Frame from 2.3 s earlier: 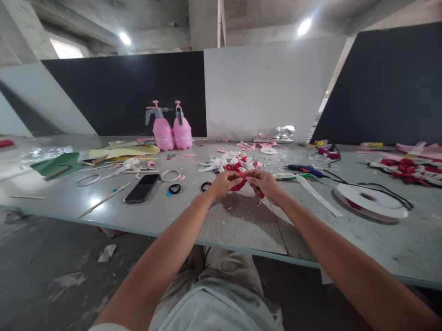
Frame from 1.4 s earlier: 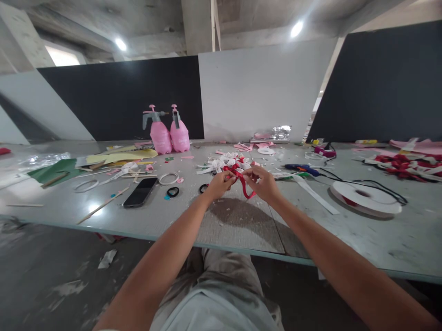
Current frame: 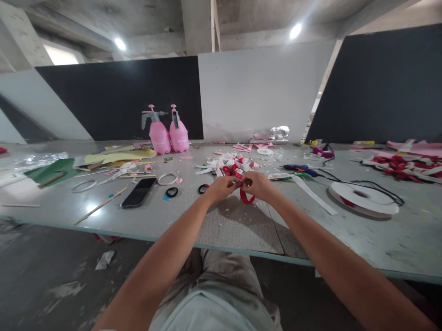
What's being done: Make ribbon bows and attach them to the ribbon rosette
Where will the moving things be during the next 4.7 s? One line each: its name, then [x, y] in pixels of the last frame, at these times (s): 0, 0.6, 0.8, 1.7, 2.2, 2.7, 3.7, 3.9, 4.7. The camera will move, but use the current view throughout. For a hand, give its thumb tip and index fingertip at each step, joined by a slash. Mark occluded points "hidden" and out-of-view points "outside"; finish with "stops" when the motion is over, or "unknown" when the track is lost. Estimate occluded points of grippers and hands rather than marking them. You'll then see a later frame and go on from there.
left hand: [239, 185]/[241, 188] [237, 180]/[236, 184] [236, 179]/[236, 182] [236, 175]/[234, 181] [239, 180]/[235, 184] [238, 181]/[237, 187] [237, 181]/[237, 185] [236, 176]/[236, 184] [238, 176]/[231, 184]
right hand: [245, 187]/[243, 186] [259, 172]/[259, 177] [250, 172]/[251, 175] [243, 174]/[242, 175] [250, 171]/[246, 168] [241, 179]/[239, 180] [239, 173]/[239, 186] [243, 173]/[247, 182] [245, 168]/[241, 174]

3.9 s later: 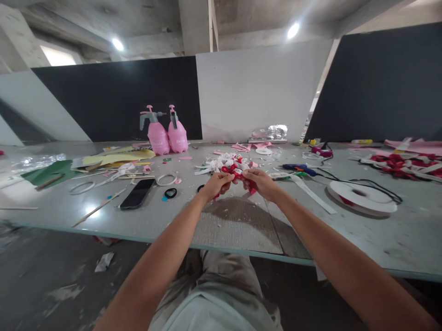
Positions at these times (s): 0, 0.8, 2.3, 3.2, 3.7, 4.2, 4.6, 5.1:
left hand: [234, 176]/[234, 184] [236, 176]/[230, 184] [238, 180]/[234, 176] [237, 182]/[233, 182] [235, 185]/[234, 186] [236, 183]/[230, 186] stops
right hand: [241, 173]/[245, 182] [243, 168]/[239, 174] [239, 173]/[242, 180] stops

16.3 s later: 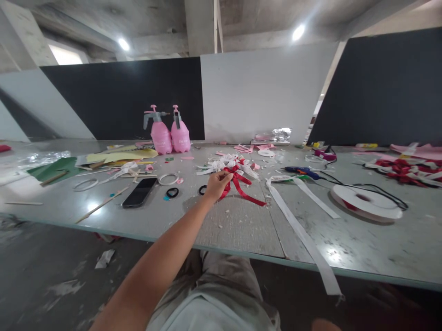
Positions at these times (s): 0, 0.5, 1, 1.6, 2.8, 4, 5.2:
left hand: [233, 174]/[231, 181] [232, 175]/[231, 181] [233, 175]/[231, 181] [235, 172]/[231, 183] [229, 176]/[231, 166] [238, 178]/[233, 178] [230, 158]/[232, 167]

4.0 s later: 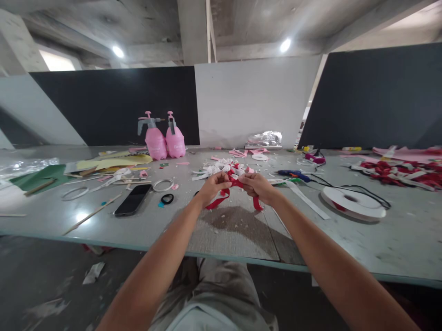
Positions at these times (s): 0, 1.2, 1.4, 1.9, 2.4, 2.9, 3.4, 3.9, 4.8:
left hand: [233, 183]/[228, 183] [224, 163]/[227, 172] [228, 164]/[231, 170] [235, 168]/[233, 169] [232, 167]/[232, 170] [239, 172]/[236, 175] [242, 178]/[240, 182] [240, 177]/[241, 174] [237, 176]/[238, 174]
right hand: [238, 177]/[246, 184] [254, 162]/[252, 172] [244, 171]/[243, 173] [244, 170]/[247, 173] [244, 170]/[244, 171] [238, 176]/[239, 177] [242, 173]/[242, 175] [239, 176]/[241, 178] [244, 175]/[244, 176]

